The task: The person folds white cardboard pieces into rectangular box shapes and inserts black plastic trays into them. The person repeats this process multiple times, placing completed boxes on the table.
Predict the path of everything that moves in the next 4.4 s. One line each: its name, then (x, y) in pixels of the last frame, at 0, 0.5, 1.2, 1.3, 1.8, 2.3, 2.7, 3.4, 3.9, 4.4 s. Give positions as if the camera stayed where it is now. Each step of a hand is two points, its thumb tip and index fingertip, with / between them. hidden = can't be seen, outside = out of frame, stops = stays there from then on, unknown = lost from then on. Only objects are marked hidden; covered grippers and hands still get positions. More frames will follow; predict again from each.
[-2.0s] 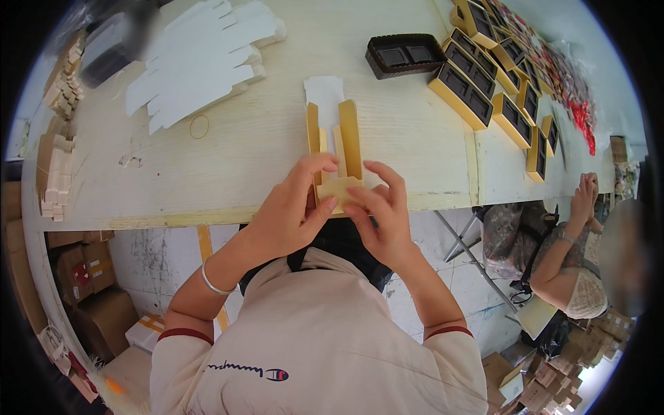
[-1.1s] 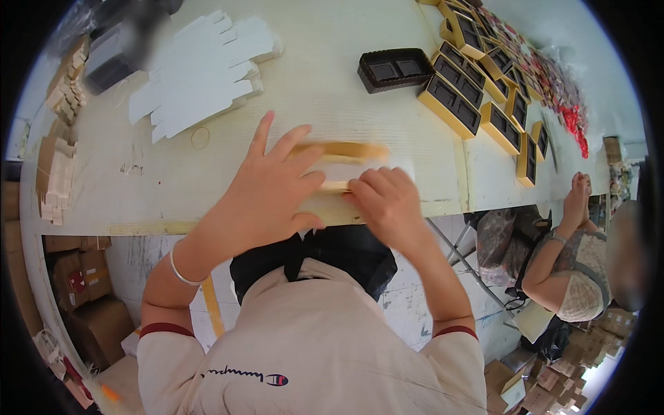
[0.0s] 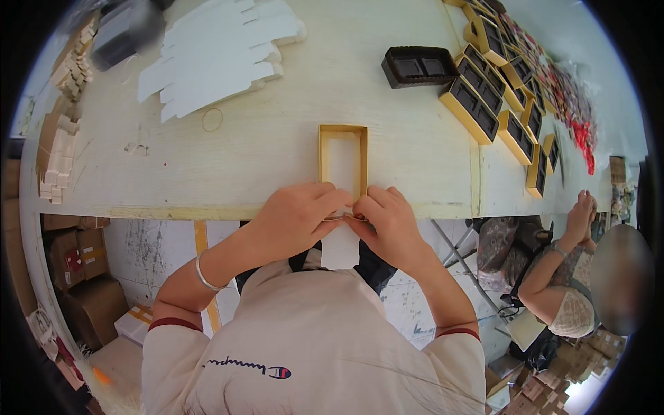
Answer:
gold and white cardboard box: (342, 169) (346, 171) (347, 169) (347, 168) (342, 177) (349, 159) (354, 160) (354, 160) (349, 169) (345, 176)
black plastic tray: (418, 65) (418, 65) (418, 65) (418, 65) (418, 65) (416, 66) (448, 67) (362, 163) (352, 162) (347, 161)
left hand: (340, 221)/(336, 216) (345, 222)/(344, 217) (338, 224)/(333, 216) (337, 223)/(333, 215) (317, 193)/(343, 158) (333, 212)/(323, 154) (349, 206)/(337, 120) (340, 183)/(331, 138) (325, 182)/(341, 142) (316, 197)/(354, 157)
right hand: (350, 220)/(355, 215) (363, 232)/(355, 215) (353, 222)/(350, 207) (354, 223)/(350, 212) (382, 211)/(364, 205) (424, 84)/(427, 79) (456, 72)/(457, 75) (386, 180)/(385, 141) (383, 186)/(369, 156) (380, 190)/(372, 163)

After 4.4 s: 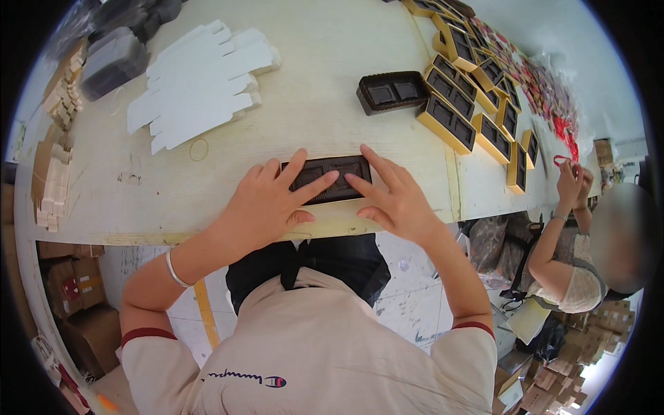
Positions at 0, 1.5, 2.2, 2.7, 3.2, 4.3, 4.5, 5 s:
gold and white cardboard box: (326, 194) (456, 77) stops
black plastic tray: (327, 179) (461, 69) stops
gold and white cardboard box: (201, 84) (297, 175) (308, 183) (313, 207) (319, 202) (321, 192) (321, 183) (320, 177)
left hand: (301, 217)/(334, 176) (307, 208)/(304, 196) (291, 208)/(287, 184) (295, 180)/(313, 169) (303, 181)/(317, 175) (285, 241)/(303, 215) (312, 229)/(314, 217) (319, 221)/(314, 219)
right hand: (362, 204)/(351, 179) (331, 224)/(327, 208) (321, 221)/(319, 209) (349, 250)/(339, 237) (327, 238)/(326, 225) (328, 247)/(335, 226) (332, 222)/(339, 217) (345, 235)/(330, 213)

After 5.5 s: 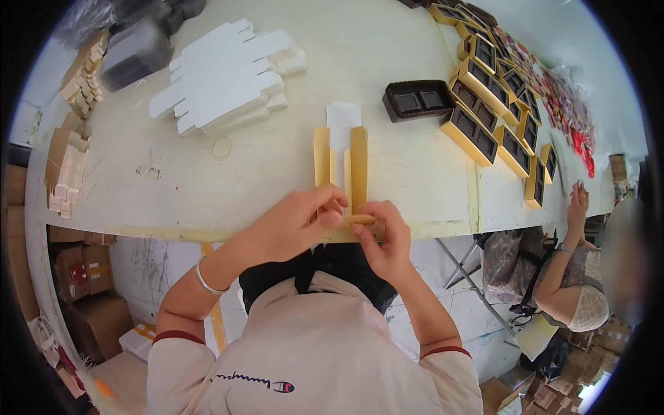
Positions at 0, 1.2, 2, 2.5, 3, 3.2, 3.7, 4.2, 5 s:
gold and white cardboard box: (341, 178) (350, 177) (329, 191) (335, 192) (334, 178) (333, 177) (331, 170) (334, 189) (335, 179)
left hand: (341, 223)/(340, 209) (319, 227)/(329, 221) (323, 240)/(327, 216) (318, 238)/(317, 222) (328, 228)/(331, 219) (328, 227)/(331, 216) (335, 218)/(331, 211) (333, 236)/(336, 220) (320, 234)/(323, 225)
right hand: (353, 229)/(357, 208) (363, 231)/(356, 225) (370, 239)/(353, 217) (358, 245)/(361, 233) (345, 236)/(347, 228) (361, 227)/(355, 221) (355, 227)/(343, 211) (348, 243)/(342, 228) (350, 232)/(342, 221)

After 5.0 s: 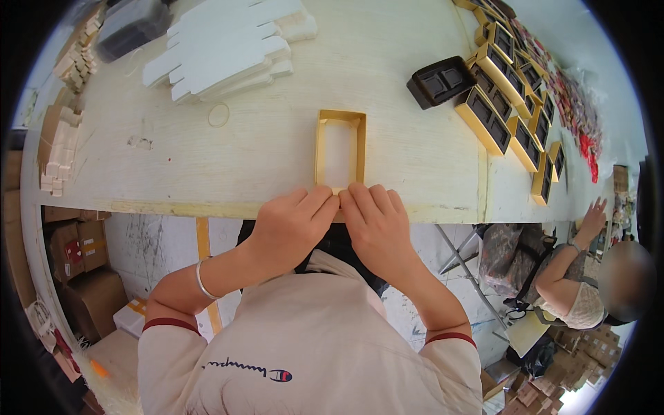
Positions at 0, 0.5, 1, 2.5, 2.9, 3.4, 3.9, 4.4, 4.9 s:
gold and white cardboard box: (340, 154) (338, 156) (326, 171) (355, 159) (359, 160) (366, 178) (360, 181) (354, 183) (344, 183)
black plastic tray: (441, 81) (441, 81) (441, 81) (450, 82) (492, 74) (370, 152) (360, 159) (358, 160) (353, 165)
left hand: (322, 212)/(326, 202) (314, 187)/(341, 139) (312, 129)/(323, 122) (330, 195)/(314, 140) (337, 195)/(319, 127) (335, 186)/(343, 132) (327, 182)/(347, 136) (318, 179)/(353, 151) (311, 190)/(348, 166)
right hand: (353, 211)/(346, 199) (364, 212)/(349, 206) (331, 225)/(346, 216) (432, 104)/(441, 105) (514, 97)/(506, 108) (413, 170)/(413, 139) (387, 186)/(395, 143) (388, 183)/(379, 157) (398, 193)/(375, 165)

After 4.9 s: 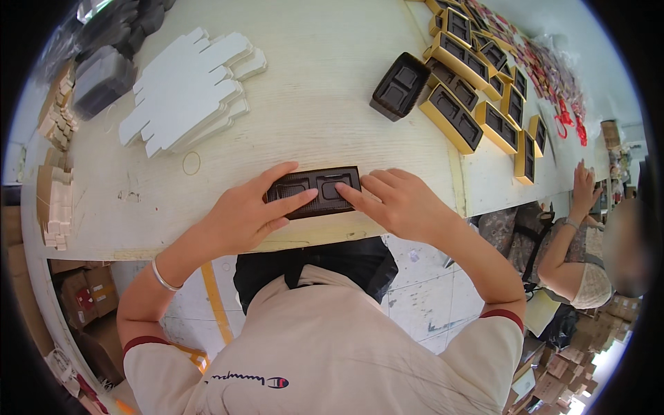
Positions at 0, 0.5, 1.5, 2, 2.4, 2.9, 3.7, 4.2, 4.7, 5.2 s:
gold and white cardboard box: (187, 90) (187, 90) (187, 90) (184, 89) (189, 86) (309, 184) (309, 198) (311, 201) (310, 204) (307, 216)
right hand: (370, 207)/(342, 184) (346, 240)/(338, 183) (389, 45)/outside (225, 109)/(220, 95) (262, 129)/(241, 116) (346, 220)/(345, 210) (339, 239)/(339, 232) (302, 253)/(296, 214) (340, 236)/(333, 227) (323, 245)/(315, 232)

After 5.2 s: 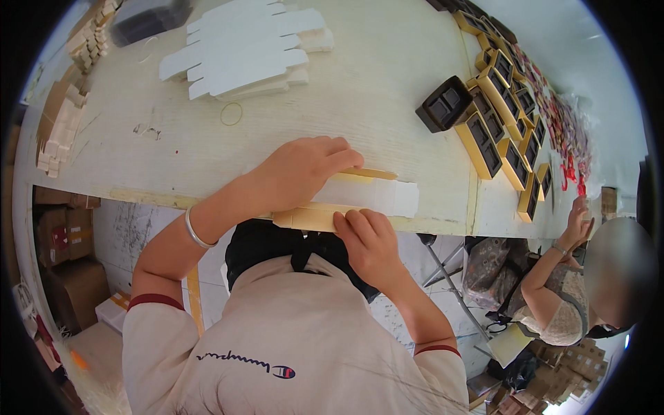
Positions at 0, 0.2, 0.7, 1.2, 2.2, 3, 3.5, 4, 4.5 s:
gold and white cardboard box: (337, 197) (338, 194) (341, 191) (349, 183) (347, 161) (357, 156) (354, 159) (355, 160) (362, 179)
left hand: (325, 175)/(348, 169) (322, 179)/(332, 178) (325, 216)/(323, 188) (300, 230)/(325, 199) (330, 215)/(333, 202) (323, 211)/(328, 198) (310, 211)/(319, 208) (321, 213)/(319, 210) (308, 181)/(306, 167)
right hand: (341, 230)/(339, 216) (348, 216)/(346, 210) (349, 213)/(339, 195) (339, 232)/(349, 224) (345, 219)/(342, 207) (344, 215)/(342, 197) (353, 214)/(350, 205) (350, 220)/(343, 214) (363, 214)/(369, 197)

